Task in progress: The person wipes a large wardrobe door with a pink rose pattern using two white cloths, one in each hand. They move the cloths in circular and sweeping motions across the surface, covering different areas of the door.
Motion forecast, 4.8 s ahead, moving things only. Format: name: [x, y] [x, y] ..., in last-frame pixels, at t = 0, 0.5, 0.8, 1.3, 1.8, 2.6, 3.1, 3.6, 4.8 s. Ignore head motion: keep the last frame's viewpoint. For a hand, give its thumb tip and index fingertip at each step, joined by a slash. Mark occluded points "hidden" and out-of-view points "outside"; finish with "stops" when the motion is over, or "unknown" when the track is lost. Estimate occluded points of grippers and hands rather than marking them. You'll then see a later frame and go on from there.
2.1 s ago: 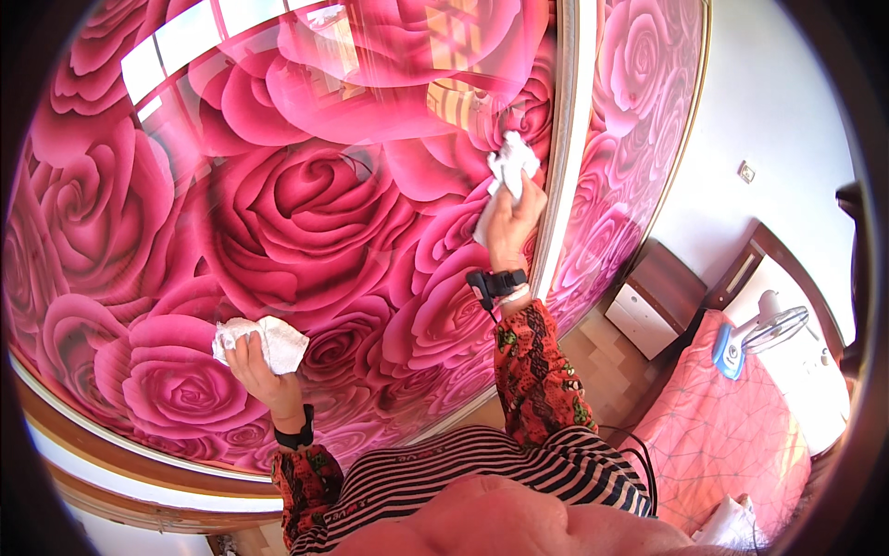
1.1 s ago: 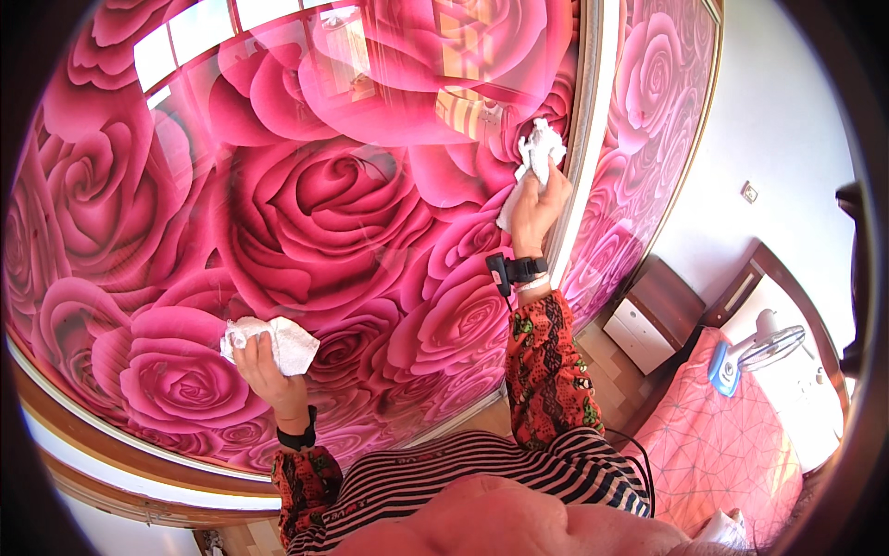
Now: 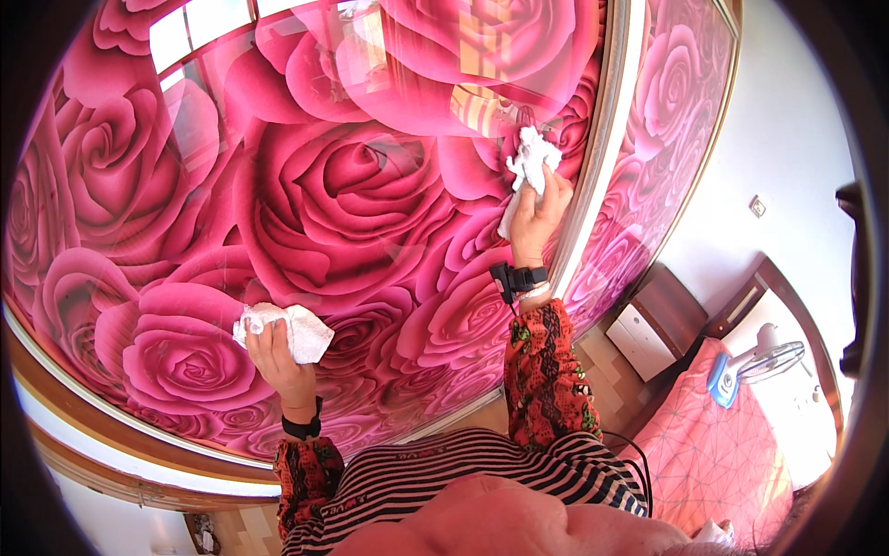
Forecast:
folded white cloth: [286, 331] [288, 331] [288, 333] [287, 334] [290, 335] [292, 337] [293, 338] [291, 336] [382, 168]
crumpled white cloth: [531, 164] [400, 235] [424, 230] [530, 229] [407, 254] [412, 157] [504, 88] [517, 174] [449, 216]
left hand: [294, 337]/[277, 321] [294, 337]/[278, 321] [289, 341]/[278, 323] [290, 340]/[276, 324] [295, 341]/[280, 325] [303, 341]/[283, 329] [295, 347]/[284, 330] [297, 340]/[281, 326] [383, 201]/[391, 176]
right hand: [528, 185]/[542, 163] [416, 254]/[412, 235] [446, 241]/[440, 224] [520, 245]/[538, 231] [426, 267]/[421, 247] [431, 189]/[430, 157] [514, 115]/[523, 89] [514, 199]/[530, 176] [457, 237]/[462, 217]

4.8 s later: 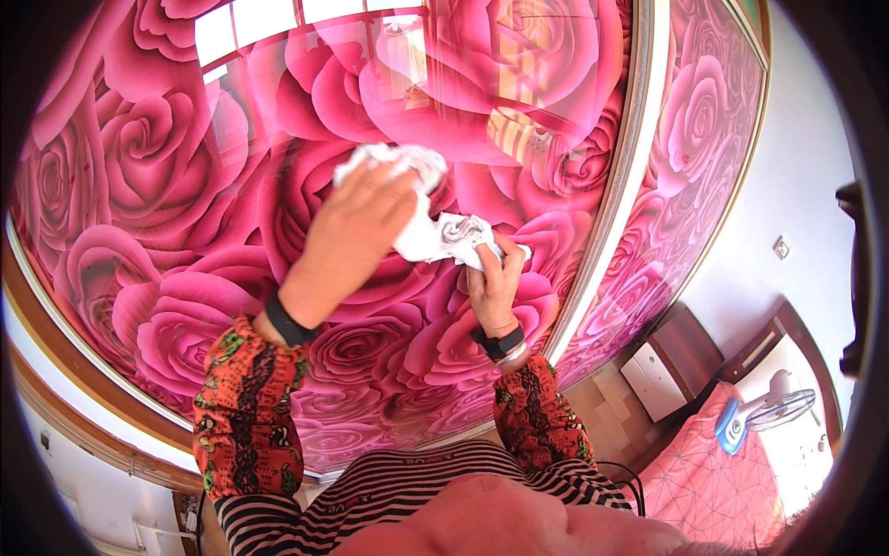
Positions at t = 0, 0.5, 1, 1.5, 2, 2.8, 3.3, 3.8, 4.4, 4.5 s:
folded white cloth: [400, 188] [251, 28] [439, 170] [174, 201] [245, 245] [144, 342] [318, 347] [264, 334] [247, 325] [248, 324]
crumpled white cloth: [467, 239] [463, 240] [468, 245] [468, 240] [470, 241] [473, 250] [419, 284] [532, 243] [434, 282] [394, 296]
left hand: [399, 220]/[408, 196] [237, 59]/[258, 7] [444, 201]/[459, 178] [169, 233]/[164, 189] [247, 268]/[235, 236] [152, 339]/[135, 336] [323, 356]/[317, 338] [271, 341]/[254, 322] [251, 326]/[234, 312] [252, 326]/[235, 312]
right hand: [473, 260]/[478, 241] [469, 263]/[474, 242] [472, 263]/[477, 242] [478, 262]/[481, 243] [477, 263]/[483, 245] [478, 272]/[484, 253] [428, 306]/[430, 288] [534, 259]/[542, 242] [439, 306]/[447, 286] [412, 318]/[406, 297]

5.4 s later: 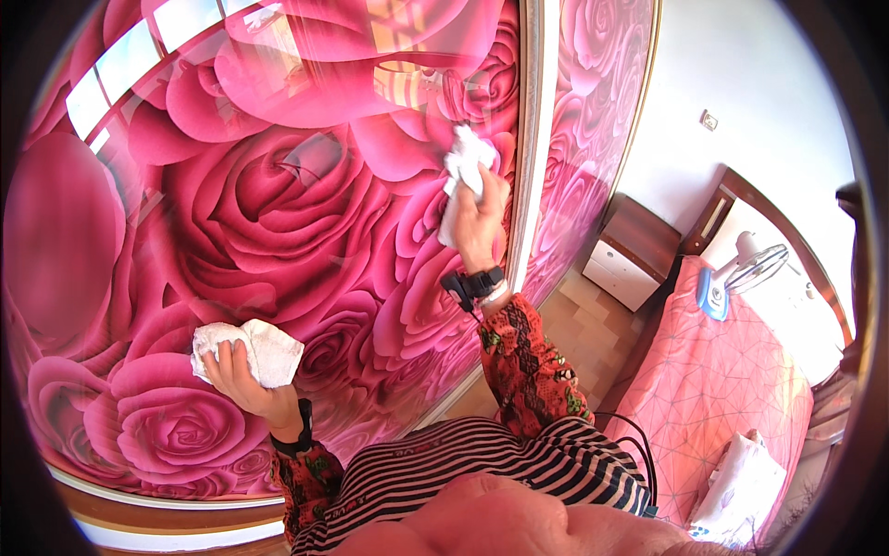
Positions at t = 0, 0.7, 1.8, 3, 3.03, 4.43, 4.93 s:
folded white cloth: [250, 352] [244, 356] [253, 357] [260, 359] [260, 359] [202, 388] [206, 387]
crumpled white cloth: [467, 164] [499, 192] [447, 97] [442, 192] [452, 195] [474, 277] [394, 252]
left hand: [263, 349]/[233, 341] [261, 349]/[227, 348] [269, 353]/[236, 349] [279, 358]/[247, 350] [279, 358]/[247, 351] [211, 381]/[186, 381] [224, 382]/[190, 377]
right hand: [463, 184]/[476, 163] [496, 206]/[506, 189] [456, 122]/[462, 95] [442, 213]/[453, 189] [450, 217]/[462, 195] [463, 286]/[478, 276] [400, 277]/[410, 256]

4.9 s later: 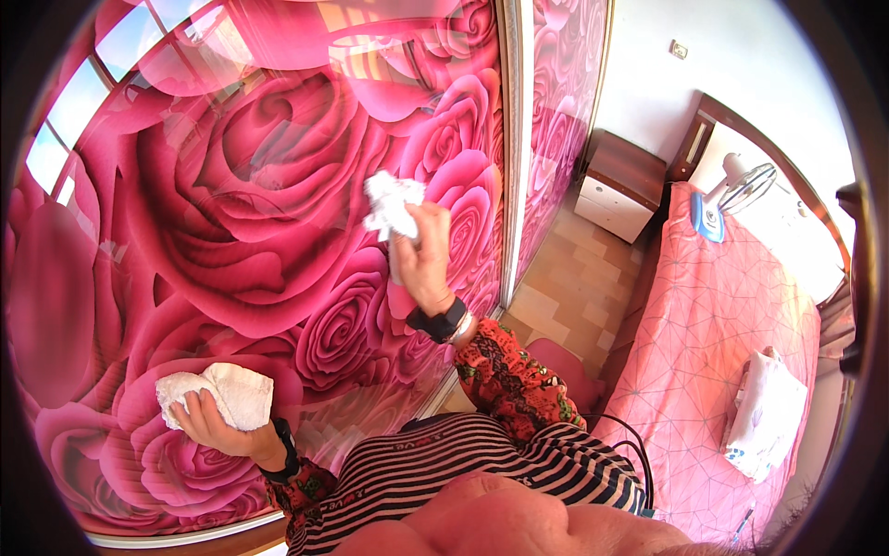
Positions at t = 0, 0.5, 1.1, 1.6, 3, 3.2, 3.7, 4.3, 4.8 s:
folded white cloth: [218, 396] [220, 396] [225, 394] [227, 396] [226, 393] [225, 390] [231, 374] [245, 353] [249, 350]
crumpled white cloth: [393, 207] [445, 229] [398, 227] [443, 229] [464, 208] [420, 169] [454, 158] [422, 128] [460, 110]
left hand: [237, 387]/[199, 390] [240, 386]/[203, 390] [243, 386]/[207, 388] [243, 387]/[207, 390] [244, 383]/[209, 387] [239, 380]/[206, 383] [246, 367]/[210, 363] [259, 348]/[224, 343] [264, 340]/[226, 341]
right hand: [402, 233]/[411, 207] [441, 246]/[452, 229] [401, 253]/[410, 229] [437, 249]/[449, 230] [455, 220]/[468, 204] [421, 199]/[434, 172] [452, 178]/[461, 158] [426, 159]/[436, 129] [460, 128]/[468, 108]

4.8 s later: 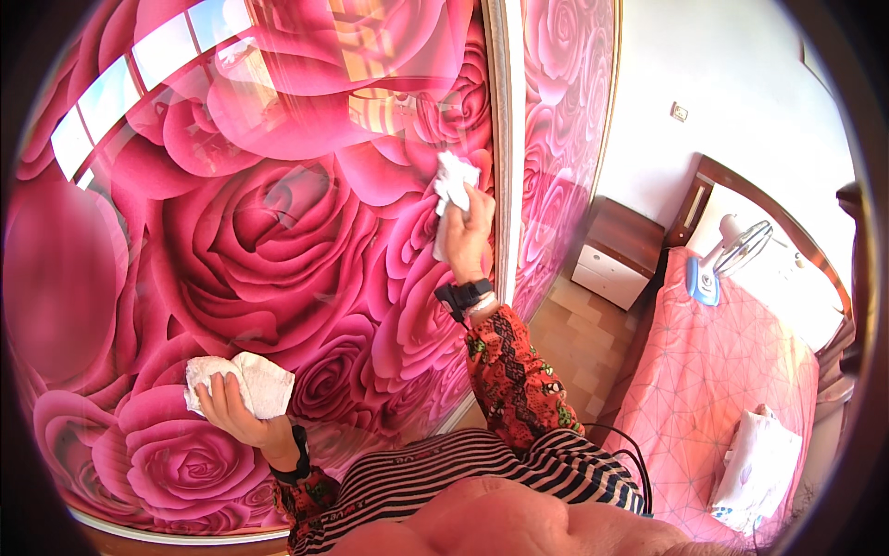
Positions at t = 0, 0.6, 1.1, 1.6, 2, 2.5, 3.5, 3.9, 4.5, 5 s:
crumpled white cloth: [454, 186] [464, 196] [420, 198] [476, 215] [337, 232] [467, 183] [410, 127] [479, 191] [346, 251] [477, 233]
right hand: [452, 204]/[461, 185] [457, 219]/[469, 199] [428, 220]/[434, 195] [468, 231]/[479, 214] [366, 250]/[358, 220] [463, 201]/[472, 182] [425, 154]/[425, 124] [474, 208]/[484, 189] [372, 261]/[362, 239] [471, 245]/[481, 228]

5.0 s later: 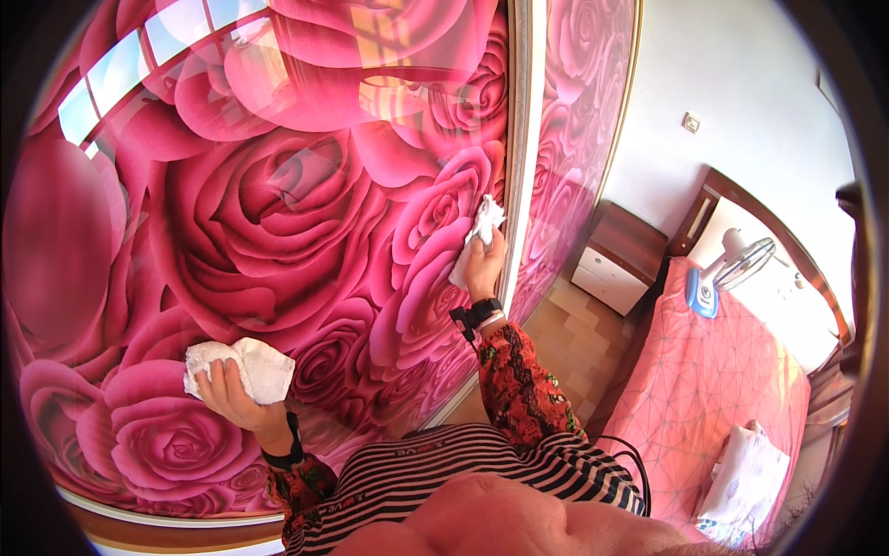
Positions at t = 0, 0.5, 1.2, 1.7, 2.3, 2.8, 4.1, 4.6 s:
folded white cloth: [242, 370] [241, 382] [185, 419] [190, 420] [194, 423] [196, 426] stops
crumpled white cloth: [483, 225] [374, 211] [461, 259] [367, 247] [418, 281] [412, 288] [371, 295] [364, 273]
left hand: [258, 365]/[226, 360] [256, 382]/[226, 373] [203, 413]/[170, 412] [207, 415]/[173, 412] [205, 420]/[176, 415] [210, 423]/[181, 417] stops
right hand: [477, 237]/[488, 221] [386, 243]/[392, 212] [450, 272]/[465, 256] [368, 277]/[379, 252] [414, 301]/[426, 282] [401, 308]/[419, 290] [365, 320]/[379, 298] [372, 299]/[377, 277]

